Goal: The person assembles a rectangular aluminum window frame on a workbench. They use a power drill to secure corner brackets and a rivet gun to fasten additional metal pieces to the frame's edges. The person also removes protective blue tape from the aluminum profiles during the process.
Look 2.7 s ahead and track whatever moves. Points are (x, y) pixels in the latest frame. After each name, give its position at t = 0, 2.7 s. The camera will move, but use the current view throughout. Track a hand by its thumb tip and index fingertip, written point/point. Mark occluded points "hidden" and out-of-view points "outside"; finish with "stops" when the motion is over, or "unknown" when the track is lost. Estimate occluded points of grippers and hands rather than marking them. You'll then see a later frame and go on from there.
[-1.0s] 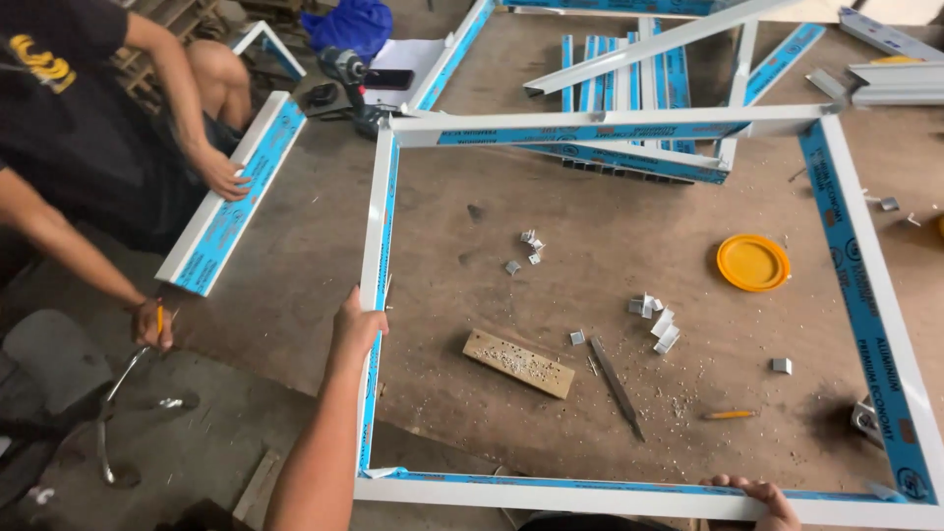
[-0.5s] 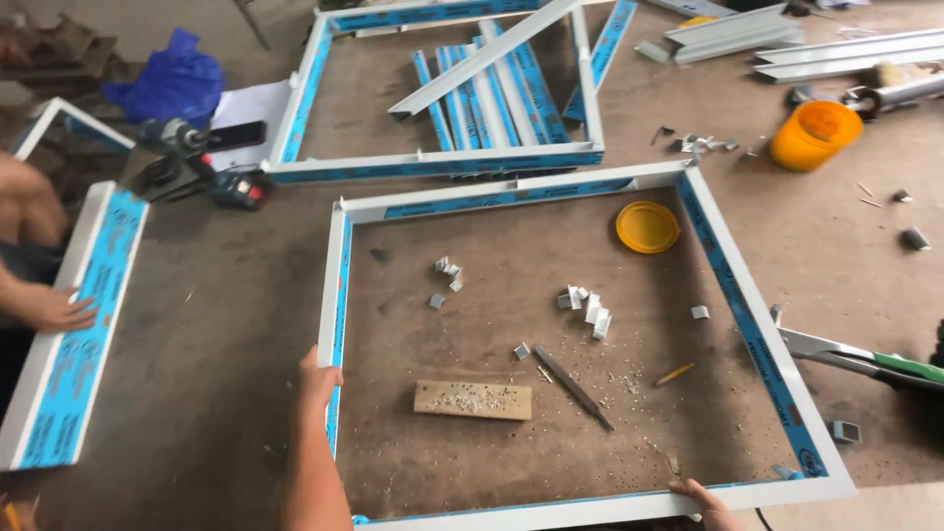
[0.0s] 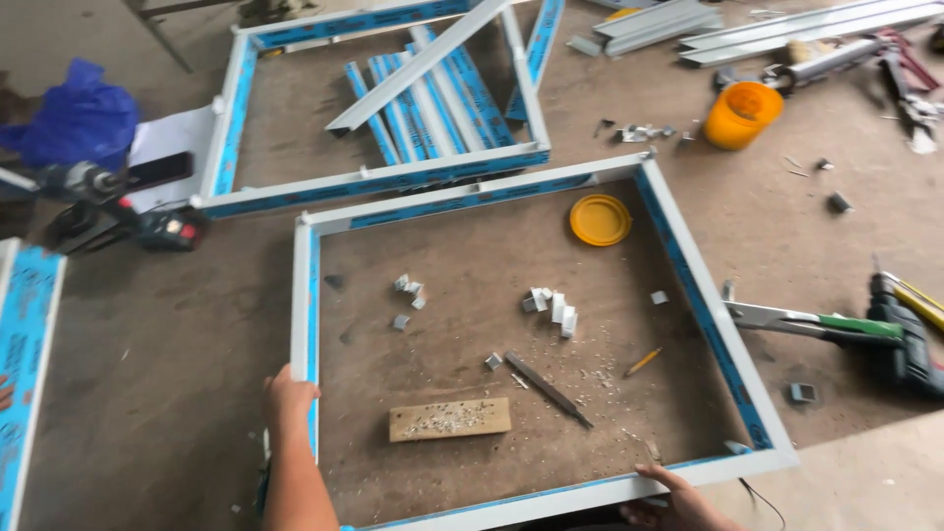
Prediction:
left hand: (312, 392)/(301, 374) outside
right hand: (638, 467)/(637, 487) (399, 321)/(394, 324)

